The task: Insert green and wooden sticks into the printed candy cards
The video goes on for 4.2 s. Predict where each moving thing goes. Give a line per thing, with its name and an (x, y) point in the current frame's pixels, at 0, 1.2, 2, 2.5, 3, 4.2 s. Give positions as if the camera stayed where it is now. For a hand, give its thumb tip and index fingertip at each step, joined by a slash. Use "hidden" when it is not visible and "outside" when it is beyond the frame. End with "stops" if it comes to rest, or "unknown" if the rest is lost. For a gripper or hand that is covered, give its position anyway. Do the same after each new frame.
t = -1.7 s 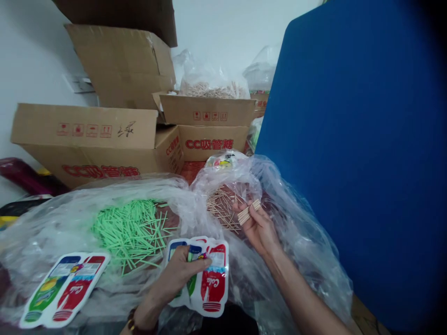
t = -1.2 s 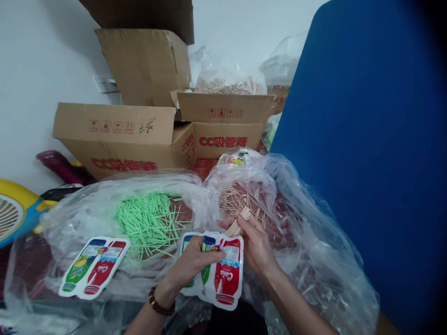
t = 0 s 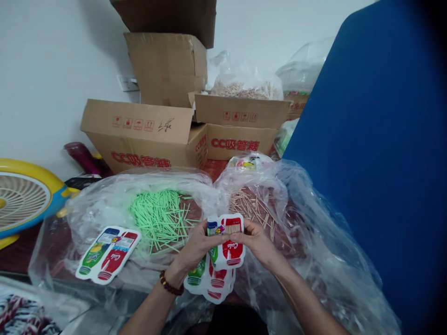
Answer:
printed cola and lime candy card: (224, 242) (207, 249) (207, 269) hidden hidden hidden
stack of printed candy cards: (210, 281) (210, 281) (210, 265) (210, 267) (226, 263) (220, 261)
left hand: (229, 236)/(226, 227) (207, 243)/(205, 228) (197, 258)/(193, 236) (202, 274)/(196, 239) (220, 277)/(210, 239) (217, 271)/(211, 248)
right hand: (231, 236)/(229, 228) (218, 240)/(217, 237) (218, 257)/(222, 247) (221, 275)/(226, 252) (228, 276)/(232, 260) (222, 272)/(218, 258)

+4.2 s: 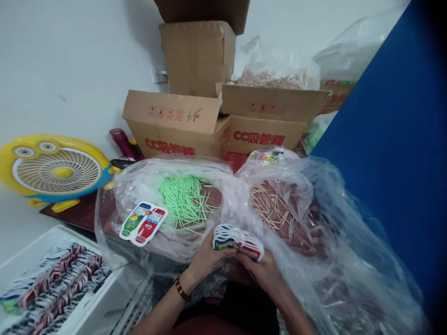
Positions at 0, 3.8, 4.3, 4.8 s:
left hand: (236, 250)/(231, 230) (139, 209)/(137, 208) (142, 208)/(136, 208) (134, 206)/(132, 208)

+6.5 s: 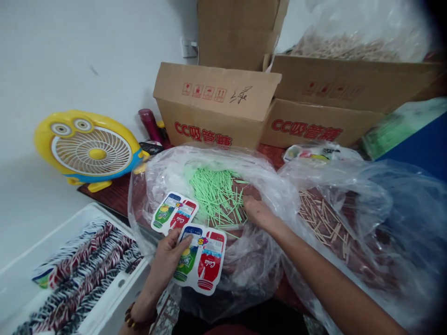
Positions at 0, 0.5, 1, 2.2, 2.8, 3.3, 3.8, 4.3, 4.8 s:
printed cola and lime candy card: (199, 258) (198, 260) (197, 261) (211, 268) (222, 268) (234, 262) (235, 258) (234, 245) (238, 235)
small bunch of green sticks: hidden hidden hidden (241, 203) (247, 201) (252, 210) (249, 214) (230, 221) (228, 218)
left hand: (192, 237)/(193, 234) (191, 240)/(193, 235) (190, 240)/(191, 237) (206, 245)/(207, 241) (215, 241)/(212, 242) (227, 234)/(223, 244) (234, 229)/(231, 233) (226, 217)/(226, 222) (233, 220)/(234, 216)
right hand: (247, 206)/(242, 203) (247, 208)/(243, 204) (243, 201)/(236, 200) (238, 204)/(236, 204) (245, 195)/(244, 195) (252, 203)/(249, 203) (244, 213)/(236, 213) (238, 216)/(228, 205) (244, 213)/(246, 220)

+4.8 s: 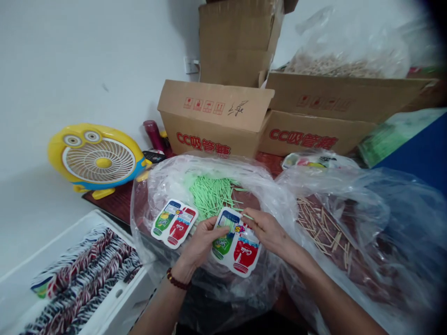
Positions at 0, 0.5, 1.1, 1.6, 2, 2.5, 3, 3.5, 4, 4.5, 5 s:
printed cola and lime candy card: (236, 242) (233, 238) (275, 247) (315, 266) (295, 264) (232, 277) (247, 266) (275, 272) (284, 279) (284, 282) (286, 285)
small bunch of green sticks: (227, 224) (225, 222) (263, 229) (302, 242) hidden hidden hidden hidden hidden hidden hidden
single green stick: hidden hidden hidden hidden hidden hidden (251, 203) (295, 234) (295, 239) (289, 240) hidden
left hand: (231, 227)/(233, 223) (229, 229)/(229, 224) (273, 243)/(270, 236) (310, 252)/(305, 251) (289, 250)/(284, 252) (225, 262)/(228, 265) (238, 255)/(243, 258) (262, 262)/(267, 267) (270, 265)/(276, 267) (275, 267)/(279, 267) (277, 264)/(280, 264)
right hand: (242, 219)/(245, 227) (236, 215)/(234, 213) (278, 231)/(279, 234) (323, 246)/(323, 249) (313, 235)/(311, 243) (247, 205)/(243, 208) (251, 208)/(244, 198) (303, 223)/(301, 215) (304, 232)/(304, 225) (298, 233)/(301, 232) (291, 243)/(276, 245)

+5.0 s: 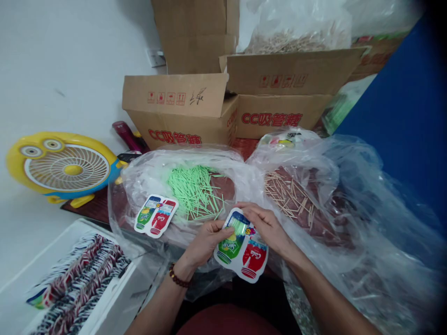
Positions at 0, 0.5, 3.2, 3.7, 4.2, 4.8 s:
printed cola and lime candy card: (242, 245) (247, 235) (253, 220) (251, 220) (254, 222) (258, 232)
left hand: (235, 230)/(241, 231) (248, 232)/(245, 224) (259, 216)/(254, 220) (258, 216)/(254, 220) (261, 217)/(258, 220) (265, 225)/(260, 229)
right hand: (244, 210)/(235, 215) (253, 222)/(254, 226) (256, 189)/(253, 188) (271, 189)/(266, 187) (284, 199)/(280, 199) (304, 192)/(301, 189)

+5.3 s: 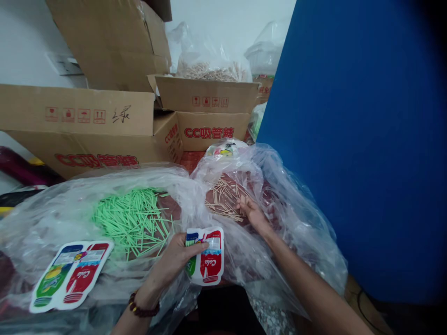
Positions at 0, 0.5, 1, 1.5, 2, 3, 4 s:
printed cola and lime candy card: (205, 256) (221, 256) (224, 252) (220, 238) (215, 235) (199, 241) (200, 241)
small bunch of wooden sticks: (244, 201) (246, 207) (245, 213) (230, 221) (223, 224) hidden hidden
left hand: (210, 245)/(210, 250) (228, 244)/(226, 246) (230, 240)/(230, 239) (226, 230)/(226, 229) (220, 232)/(218, 225) (196, 230)/(191, 226) (45, 284)/(38, 279)

